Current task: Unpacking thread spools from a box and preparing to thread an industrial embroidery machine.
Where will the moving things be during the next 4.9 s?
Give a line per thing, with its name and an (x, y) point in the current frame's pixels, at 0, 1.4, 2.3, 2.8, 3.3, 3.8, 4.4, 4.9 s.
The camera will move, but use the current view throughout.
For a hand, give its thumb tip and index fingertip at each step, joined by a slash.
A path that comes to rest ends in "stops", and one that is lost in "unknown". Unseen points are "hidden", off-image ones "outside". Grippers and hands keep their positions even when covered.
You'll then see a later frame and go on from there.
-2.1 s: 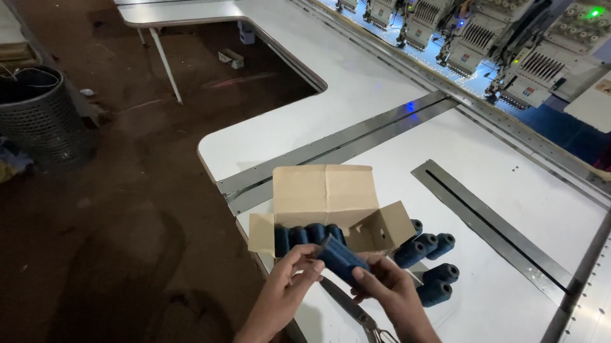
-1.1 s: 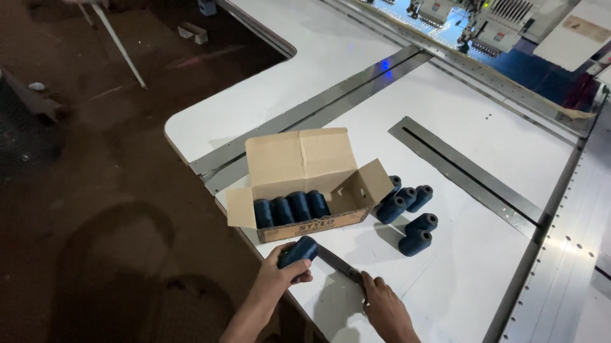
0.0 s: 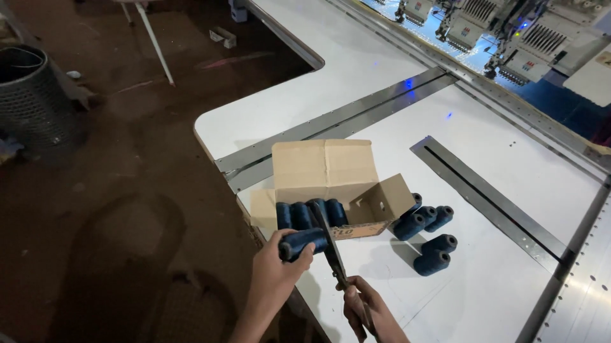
dark blue thread spool: (303, 244) (301, 240) (296, 245) (297, 245) (286, 234) (292, 228) (305, 226) (307, 222)
brass-handled scissors: (341, 277) (340, 278) (339, 284) (336, 285) (346, 290) (357, 280) stops
left hand: (312, 248)/(301, 238) (314, 243)/(293, 229) (308, 245)/(289, 236) (310, 246)/(288, 237) (292, 237)/(280, 227) (298, 239)/(288, 219) (311, 237)/(301, 216) (310, 226)/(302, 215)
right hand: (347, 280)/(339, 291) (342, 280)/(338, 290) (344, 287)/(338, 304) (334, 290)/(336, 303) (341, 317)/(361, 308) (373, 305)/(368, 281) (331, 230)/(333, 224) (343, 250)/(351, 248)

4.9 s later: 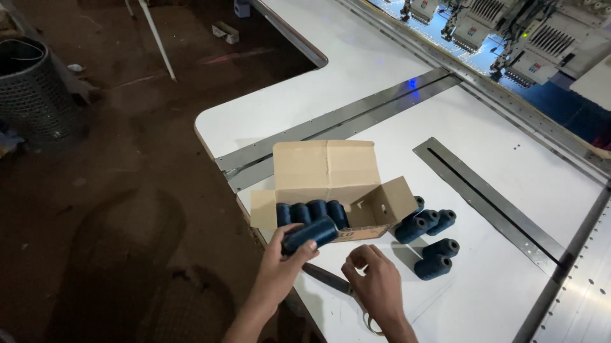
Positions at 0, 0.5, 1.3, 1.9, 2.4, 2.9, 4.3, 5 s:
dark blue thread spool: (309, 235) (316, 237) (332, 241) (326, 240) (307, 235) (311, 241) (335, 246) (324, 239)
left hand: (312, 240)/(304, 227) (310, 231)/(313, 234) (342, 251)/(327, 226) (333, 250)/(320, 228) (305, 237)/(303, 227) (299, 232)/(307, 242) (341, 254)/(328, 232) (326, 252)/(317, 226)
right hand: (346, 264)/(355, 262) (368, 247)/(368, 251) (360, 246)/(364, 237) (361, 249)/(363, 244) (383, 251)/(375, 256) (362, 253)/(359, 249) (359, 257)/(369, 253) (371, 251)/(365, 247)

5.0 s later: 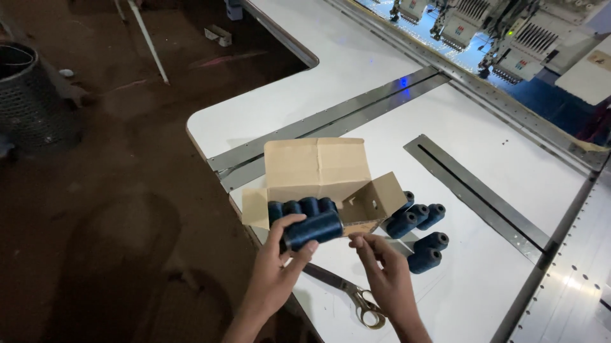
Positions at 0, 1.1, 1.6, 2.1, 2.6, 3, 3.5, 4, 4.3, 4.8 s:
dark blue thread spool: (312, 231) (324, 238) (330, 244) (324, 239) (329, 242) (311, 221) (309, 209) (351, 187) (350, 202) (345, 210)
left hand: (314, 242)/(305, 218) (325, 257)/(314, 226) (335, 261)/(321, 231) (328, 256)/(315, 227) (332, 261)/(319, 228) (305, 230)/(297, 215) (290, 206)/(309, 205) (356, 194)/(341, 178) (334, 221)/(325, 208) (333, 219)/(329, 214)
right hand: (360, 242)/(354, 239) (358, 248)/(357, 241) (366, 245)/(369, 246) (364, 245)/(364, 239) (357, 252)/(364, 247) (354, 265)/(363, 257) (343, 265)/(344, 263) (367, 178)/(356, 182) (345, 191)/(359, 196) (408, 210)/(410, 207)

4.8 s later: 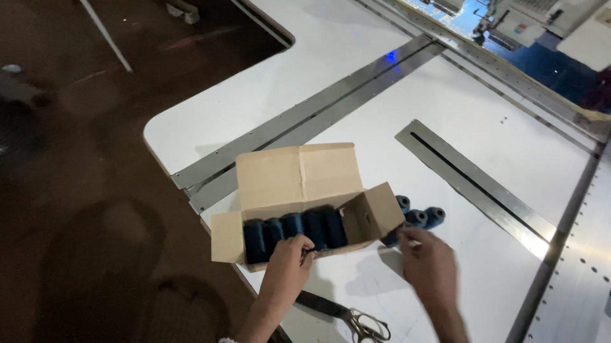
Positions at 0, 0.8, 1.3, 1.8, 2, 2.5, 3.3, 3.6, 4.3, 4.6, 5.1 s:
brass-handled scissors: (347, 314) (347, 314) (347, 314) (347, 314) (347, 316) outside outside outside outside outside outside
dark blue thread spool: (419, 273) (411, 276) (333, 288) (311, 294) (291, 294) (276, 302) (282, 301) (283, 303) (289, 308) (293, 308) (285, 303)
left hand: (314, 254)/(309, 247) (352, 295)/(349, 287) (342, 312)/(332, 284) (318, 336)/(300, 302) (301, 327)/(282, 301) (286, 333)/(267, 307) outside/(270, 320) outside/(274, 326) outside/(284, 334) outside/(283, 335) outside/(274, 314)
right hand: (401, 237)/(403, 232) (420, 303)/(441, 294) (373, 322)/(381, 313) (350, 309)/(343, 311) (369, 331)/(365, 326) outside outside outside outside outside outside

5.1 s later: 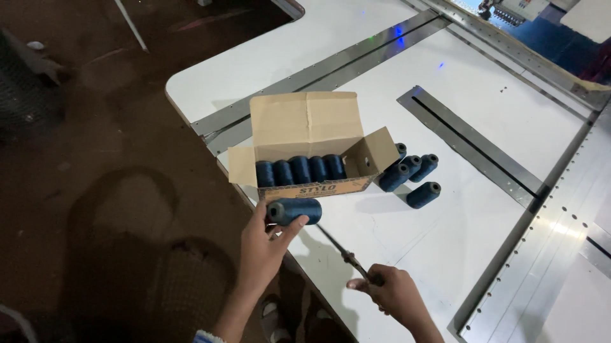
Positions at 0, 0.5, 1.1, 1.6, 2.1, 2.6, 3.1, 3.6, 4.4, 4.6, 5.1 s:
brass-handled scissors: (350, 258) (355, 247) (345, 236) stops
dark blue thread spool: (294, 212) (288, 210) (314, 215) (316, 226) (327, 228) (326, 223) (334, 219) (336, 203) (340, 193) (329, 198) (340, 207)
left hand: (303, 219)/(287, 197) (278, 199)/(279, 200) (289, 200)/(292, 195) (303, 209)/(303, 207) (318, 228)/(317, 218) (309, 200)/(308, 199) (326, 216)/(323, 210) (312, 192)/(310, 198) (311, 183)/(310, 185) (307, 175)/(309, 185) (288, 166)/(286, 167)
right hand: (348, 282)/(371, 296) (365, 258)/(364, 250) (324, 228)/(327, 200) (323, 244)/(322, 215) (332, 243)/(330, 215) (335, 238)/(333, 211) (335, 232)/(336, 202) (340, 214)/(348, 195) (360, 188)/(348, 202) (347, 192)/(333, 205) (360, 195)/(347, 212)

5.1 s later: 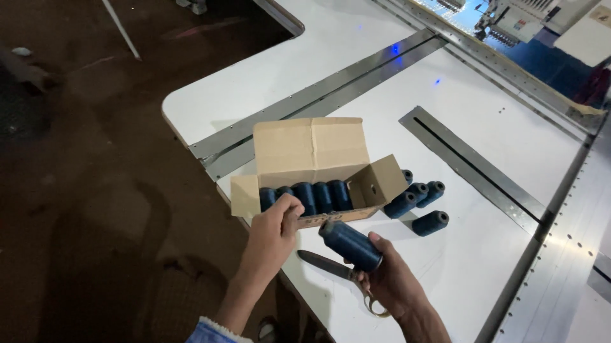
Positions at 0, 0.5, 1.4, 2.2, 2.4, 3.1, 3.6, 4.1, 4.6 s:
dark blue thread spool: (351, 246) (376, 230) (386, 226) (409, 215) (415, 223) (379, 224) (370, 196) (363, 168) (362, 182)
left hand: (300, 209)/(297, 209) (272, 199)/(278, 192) (363, 257)/(362, 249) (354, 229)/(357, 227) (331, 200)/(337, 204) (351, 241)/(357, 230) (338, 220)/(345, 220) (297, 180)/(296, 179) (315, 200)/(317, 203)
right hand: (374, 235)/(358, 250) (397, 231)/(385, 221) (399, 237)/(373, 223) (423, 223)/(393, 215) (413, 227)/(389, 214) (371, 232)/(363, 227) (363, 204)/(351, 203) (352, 177)/(371, 164) (408, 190)/(412, 185)

